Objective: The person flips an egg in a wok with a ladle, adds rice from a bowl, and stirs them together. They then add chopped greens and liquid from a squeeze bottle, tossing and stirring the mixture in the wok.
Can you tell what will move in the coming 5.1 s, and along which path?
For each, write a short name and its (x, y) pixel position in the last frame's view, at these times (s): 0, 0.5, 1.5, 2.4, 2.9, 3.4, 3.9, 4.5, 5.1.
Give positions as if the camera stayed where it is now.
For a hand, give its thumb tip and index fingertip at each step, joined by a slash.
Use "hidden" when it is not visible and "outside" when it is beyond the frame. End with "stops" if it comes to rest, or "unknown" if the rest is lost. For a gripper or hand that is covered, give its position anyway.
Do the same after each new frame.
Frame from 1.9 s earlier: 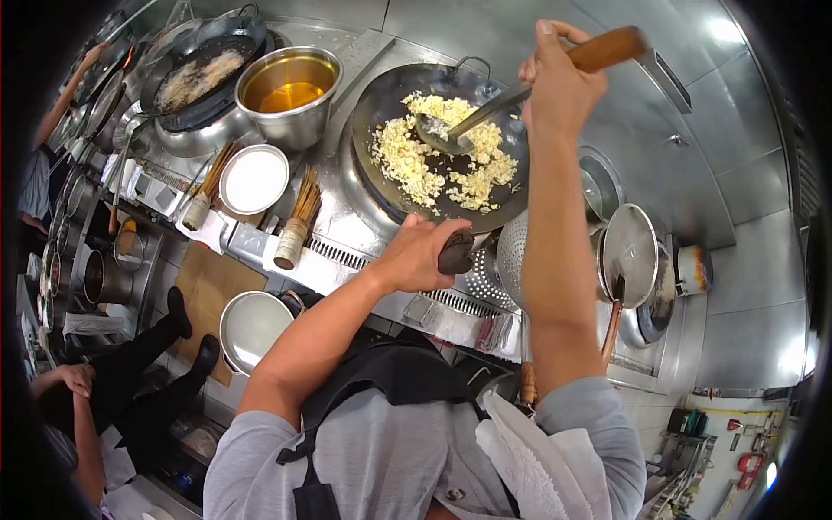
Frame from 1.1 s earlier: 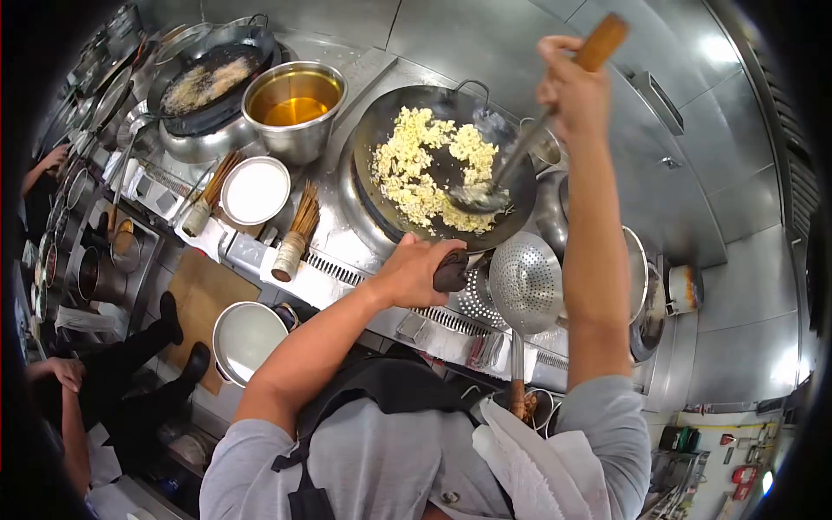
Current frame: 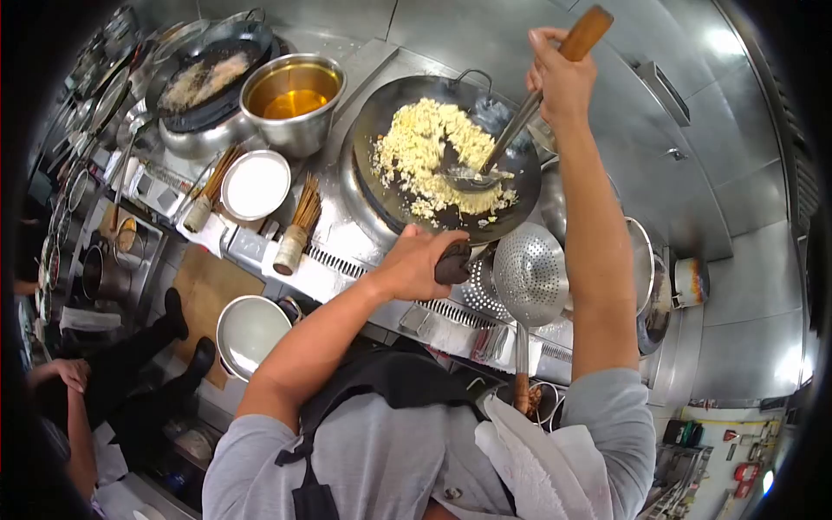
large black wok: (446, 160) (446, 161) (445, 159) (443, 161) (443, 158) (440, 158) (441, 156) (453, 162) (474, 171)
steel ladle with wooden handle: (523, 117) (557, 158) (513, 118) (493, 121) (508, 124) (499, 111) (564, 114) (506, 177) (469, 236)
right hand: (545, 39)/(549, 39) (560, 58)/(567, 60) (529, 44)/(534, 44) (510, 69)/(516, 68) (554, 70)/(555, 68) (509, 56)/(515, 58) (613, 80)/(612, 81) (521, 192)/(529, 184) (475, 295)/(466, 279)

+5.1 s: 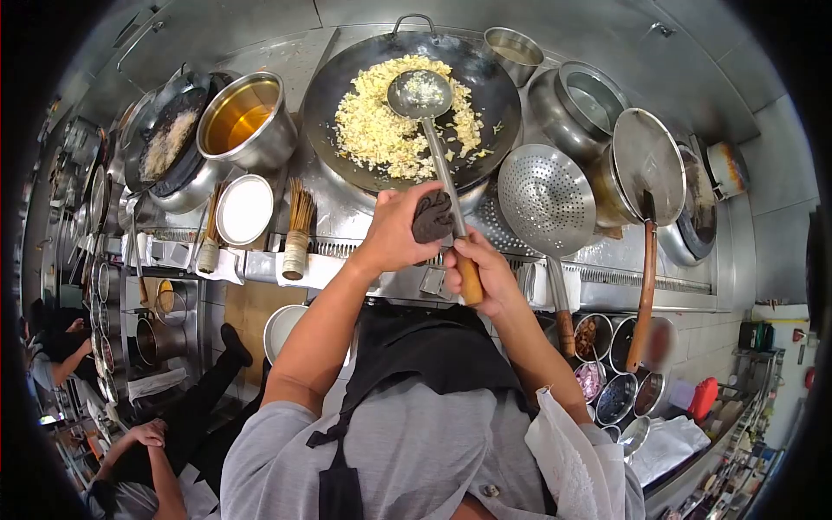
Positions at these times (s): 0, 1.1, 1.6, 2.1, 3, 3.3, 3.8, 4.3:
steel ladle with wooden handle: (446, 182) (495, 201) (497, 209) (455, 119) (549, 193) (462, 187) (452, 199) (452, 199)
dark folded cloth: (433, 216) (427, 232) (424, 227) (419, 220) (418, 223) (418, 221) (363, 283) hidden
left hand: (438, 243)/(442, 187) (430, 256)/(431, 196) (429, 254)/(429, 195) (424, 247)/(424, 187) (421, 249)/(425, 188) (421, 248)/(424, 186) (376, 301)/(376, 257) (350, 424)/(344, 422)
right hand: (466, 244)/(458, 228) (496, 308)/(493, 300) (504, 298)/(502, 295) (470, 160)/(472, 147) (594, 272)/(592, 240) (479, 281)/(490, 246) (415, 339)/(412, 326) (481, 305)/(483, 311)

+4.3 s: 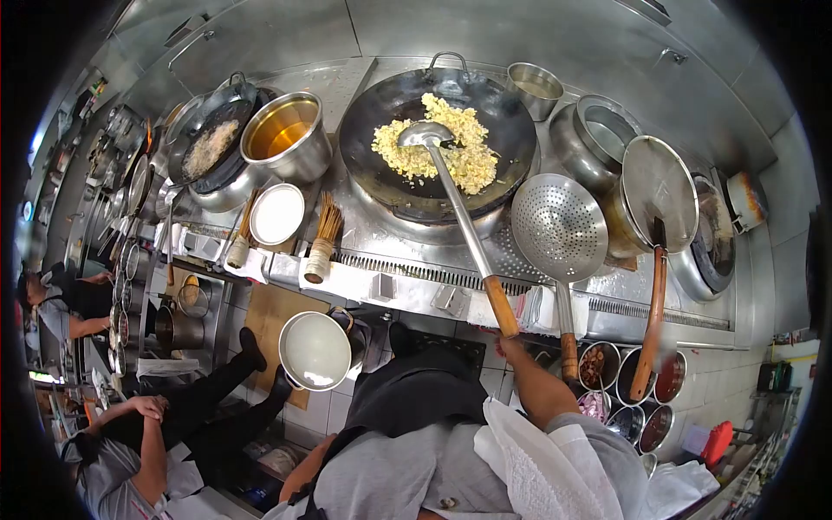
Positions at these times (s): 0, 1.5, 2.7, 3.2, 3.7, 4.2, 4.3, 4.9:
large black wok: (437, 143) (437, 143) (437, 142) (424, 171) (431, 151) (426, 171) (428, 162) (436, 153)
steel ladle with wooden handle: (465, 221) (465, 221) (464, 247) (485, 203) (497, 212) (494, 212) (493, 239) (502, 216)
dark folded cloth: hidden (324, 360) (418, 228) (397, 294) (405, 240) (388, 296) (387, 272) (405, 256)
left hand: (349, 431)/(344, 429) (320, 350)/(333, 348) (411, 205)/(421, 210) (394, 263)/(399, 259) (397, 226)/(400, 227) (388, 269)/(394, 260) (385, 247)/(390, 247) (399, 240)/(402, 238)
right hand: (493, 331)/(495, 337) (470, 357)/(471, 360) (464, 322)/(474, 291) (506, 272)/(509, 226) (515, 272)/(513, 228) (515, 276)/(517, 228) (529, 307)/(522, 255) (515, 261)/(512, 217)

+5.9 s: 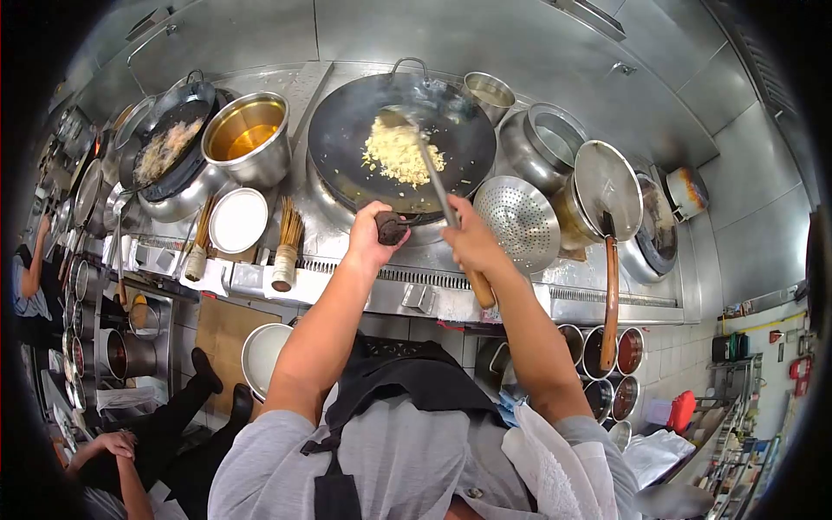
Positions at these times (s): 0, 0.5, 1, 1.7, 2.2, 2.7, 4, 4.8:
large black wok: (402, 146) (397, 144) (396, 168) (403, 156) (416, 154) (421, 167) (404, 170) (394, 143)
steel ladle with wooden handle: (443, 200) (470, 190) (442, 296) (454, 244) (484, 224) (485, 218) (496, 201) (457, 184)
dark folded cloth: (390, 227) (390, 227) (377, 283) (382, 255) (388, 246) (387, 282) (390, 278) (390, 228)
left hand: (387, 204)/(389, 209) (387, 204)/(389, 207) (375, 244)/(376, 241) (383, 222)/(381, 224) (385, 230)/(386, 229) (385, 260)/(390, 256) (386, 247)/(385, 243) (384, 203)/(386, 207)
right hand: (448, 234)/(454, 201) (461, 253)/(478, 218) (477, 365)/(475, 316) (506, 302)/(495, 255) (502, 262)/(494, 223) (501, 263)/(499, 227) (517, 258)/(518, 218) (459, 225)/(468, 196)

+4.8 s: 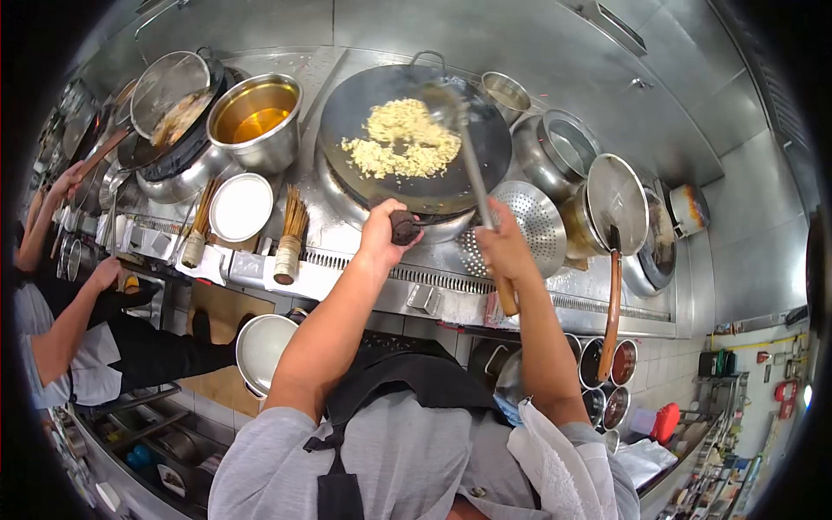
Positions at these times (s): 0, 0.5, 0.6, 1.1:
large black wok: (416, 140) (421, 141) (422, 144) (433, 152)
steel ladle with wooden handle: (478, 188) (445, 221) (476, 222) (492, 228)
dark folded cloth: (404, 227) (402, 227) (403, 228) (409, 246)
left hand: (400, 202)/(402, 205) (401, 203)/(408, 207) (400, 206)/(408, 210) (403, 234)/(406, 231)
right hand: (478, 231)/(487, 202) (467, 267)/(465, 232) (490, 268)/(489, 232) (511, 282)/(510, 244)

